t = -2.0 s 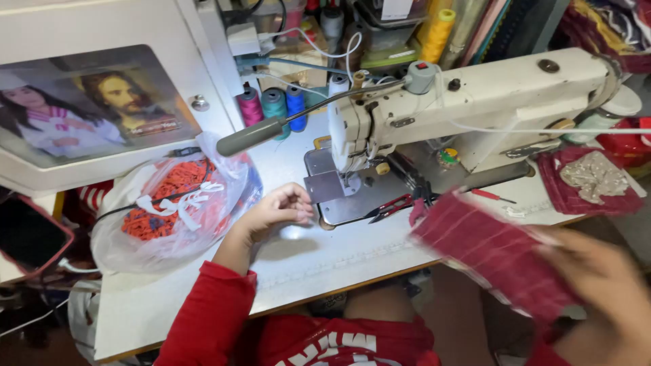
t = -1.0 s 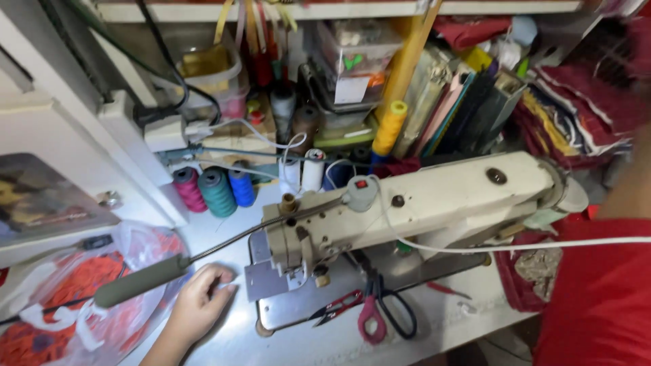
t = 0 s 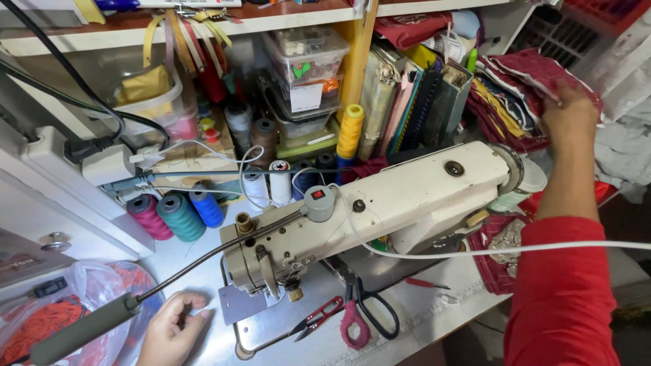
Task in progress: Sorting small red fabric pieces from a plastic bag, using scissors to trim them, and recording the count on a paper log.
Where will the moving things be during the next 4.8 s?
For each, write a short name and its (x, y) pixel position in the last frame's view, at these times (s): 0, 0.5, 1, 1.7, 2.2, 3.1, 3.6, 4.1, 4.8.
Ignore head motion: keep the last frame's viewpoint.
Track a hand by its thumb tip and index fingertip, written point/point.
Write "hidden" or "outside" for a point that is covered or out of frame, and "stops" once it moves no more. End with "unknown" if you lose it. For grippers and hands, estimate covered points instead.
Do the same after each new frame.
clear plastic bag of red fabric scraps: (71, 317) (71, 317) (71, 317) (47, 337) (24, 358) (41, 279) (111, 354) outside outside
left hand: (207, 311)/(205, 305) (205, 312)/(204, 306) (205, 302)/(200, 298) (106, 352)/(89, 350) outside/(91, 355) outside outside outside outside
right hand: (553, 97)/(564, 75) (547, 108)/(564, 88) outside outside outside/(353, 365) outside (179, 300)/(168, 303) (185, 338)/(145, 321) (89, 345)/(74, 324)

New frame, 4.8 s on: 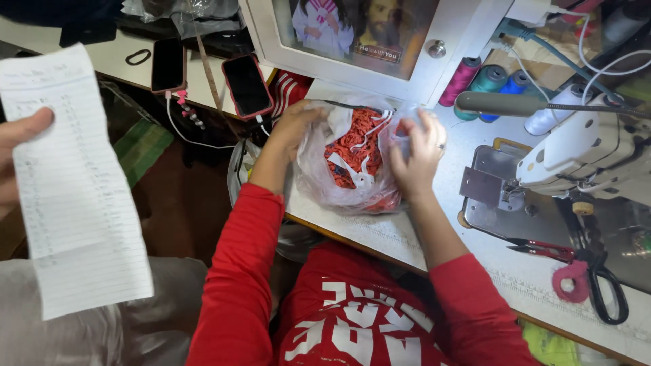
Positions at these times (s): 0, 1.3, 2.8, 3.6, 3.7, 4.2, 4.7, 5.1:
clear plastic bag of red fabric scraps: (354, 155) (359, 126) (355, 115) (350, 104) (350, 104) (350, 104) (350, 104) (364, 123)
white fabric square: hidden hidden (330, 80) (363, 145) (387, 177) (441, 256) (439, 234) (440, 233)
white fabric piece: hidden hidden hidden hidden hidden (349, 149) (336, 111) (335, 111)
left hand: (321, 112)/(326, 107) (322, 114)/(328, 104) (307, 48)/(303, 57) (348, 110)/(351, 107) (364, 154)/(367, 149) (338, 164)/(346, 154) (322, 123)/(332, 115) (385, 154)/(385, 132)
right hand: (394, 143)/(401, 123) (355, 132)/(353, 125) (364, 135)/(362, 118) (397, 152)/(386, 132) (418, 159)/(413, 134) (458, 202)/(455, 201) (467, 195)/(456, 175) (469, 189)/(458, 166)

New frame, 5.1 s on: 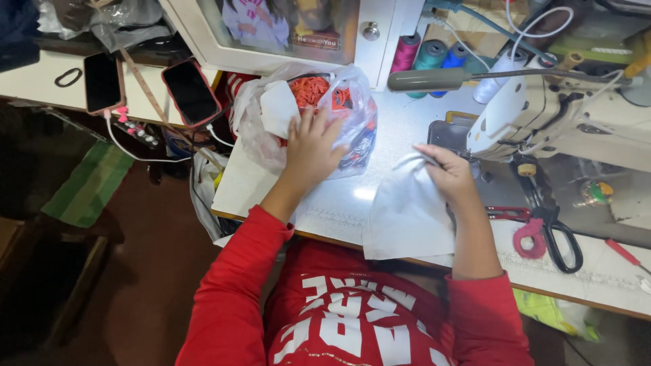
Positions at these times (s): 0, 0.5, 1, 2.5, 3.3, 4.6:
white fabric square: (409, 213) (409, 201) (401, 187) (394, 197) stops
clump of red fabric strands: hidden hidden hidden hidden (314, 102) (328, 96)
left hand: (342, 144)/(338, 121) (406, 174)/(420, 153) (364, 115)/(375, 109) (289, 126)/(291, 101) (250, 114)/(250, 95) (303, 132)/(299, 96)
right hand: (429, 166)/(415, 145) (436, 156)/(430, 139) (392, 175)/(399, 153) (335, 97)/(340, 99) (306, 141)/(303, 114) (353, 86)/(332, 56)

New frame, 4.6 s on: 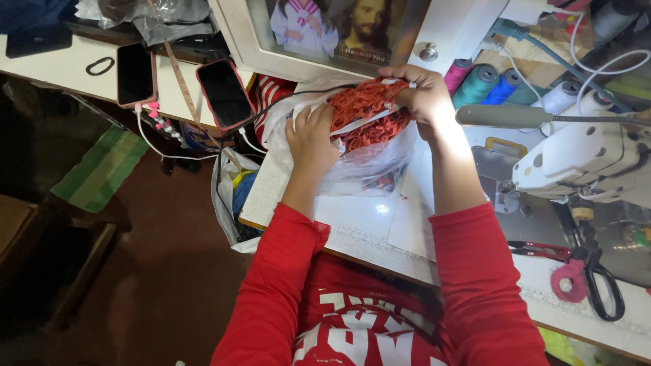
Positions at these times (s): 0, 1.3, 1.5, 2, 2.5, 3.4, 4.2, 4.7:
clear plastic bag of red fabric scraps: (341, 142) (345, 142) (344, 145) (349, 145) (332, 137) (349, 141) (350, 141) (355, 144)
white fabric piece: (305, 115) (317, 121) (317, 122) (325, 124) (326, 122) (327, 131) (327, 131) (343, 137)
clump of red fabric strands: (368, 112) (368, 111) (377, 99) (384, 105) (416, 120) (440, 205) (441, 206) (452, 208)
left hand: (332, 143)/(332, 107) (378, 150)/(324, 91) (375, 161)/(339, 97) (391, 153)/(351, 107) (364, 159)/(357, 101) (369, 164)/(377, 140) (374, 162)/(370, 140) (385, 162)/(414, 141)
right hand: (396, 104)/(378, 71) (385, 95)/(360, 69) (392, 85)/(377, 43) (395, 72)/(390, 64) (439, 88)/(443, 84) (456, 206)/(456, 188) (475, 195)/(468, 184) (476, 194)/(465, 189)

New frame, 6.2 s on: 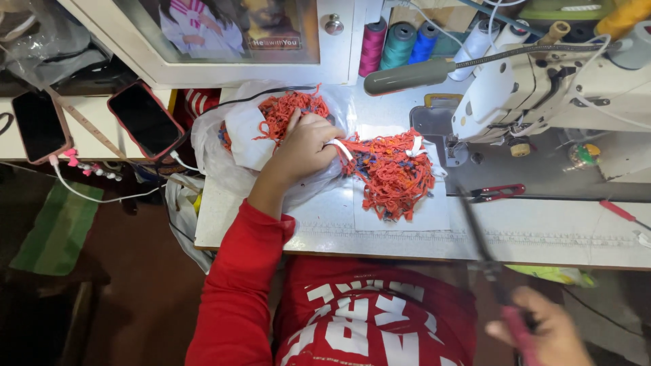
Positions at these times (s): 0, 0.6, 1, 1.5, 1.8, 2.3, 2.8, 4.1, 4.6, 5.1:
large scissors with pink and black handles: (490, 266) (366, 244) (366, 211) (368, 200) (366, 201) (365, 197) (366, 195) (369, 199) (377, 196) (417, 197)
left hand: (332, 146)/(345, 141) (332, 142)/(337, 137) (341, 153)/(343, 142) (352, 147)/(345, 148) (348, 146)/(337, 151) (345, 145)/(335, 151) (347, 145)/(337, 152) (339, 139)/(325, 148) (345, 139)/(340, 146) (319, 130)/(320, 131)
right hand: (486, 327)/(504, 318) (389, 270)/(368, 281) (383, 235)/(363, 248) (373, 237)/(367, 246) (364, 237)/(373, 255) (355, 238)/(368, 250) (359, 237)/(366, 246) (364, 239)/(373, 253) (372, 230)/(384, 245) (412, 226)/(420, 241)

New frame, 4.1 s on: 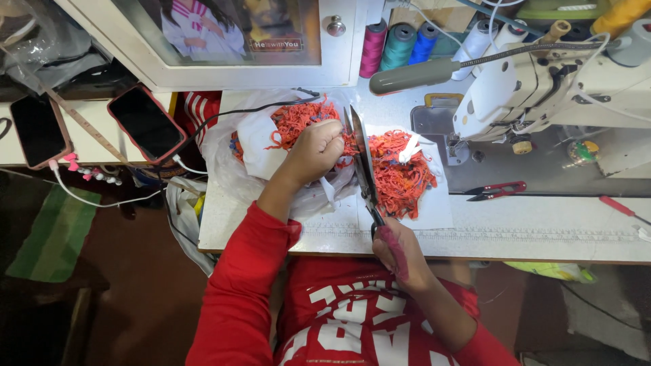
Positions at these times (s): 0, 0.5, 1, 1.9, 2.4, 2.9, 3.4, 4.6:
large scissors with pink and black handles: (372, 199) (381, 197) (421, 197) (426, 223) (410, 223) (410, 216) (525, 249) (552, 199)
left hand: (341, 140)/(328, 149) (347, 140)/(342, 147) (321, 131)/(322, 132) (363, 150)/(357, 154) (353, 155)/(345, 158) (333, 160)/(332, 166) (314, 123)/(319, 105) (320, 130)/(321, 120)
right hand: (368, 239)/(377, 253) (376, 230)/(388, 245) (416, 226)/(424, 240) (435, 269)/(427, 267) (421, 269)/(420, 270) (410, 247)/(418, 263) (515, 289)/(538, 297) (551, 155)/(555, 148)

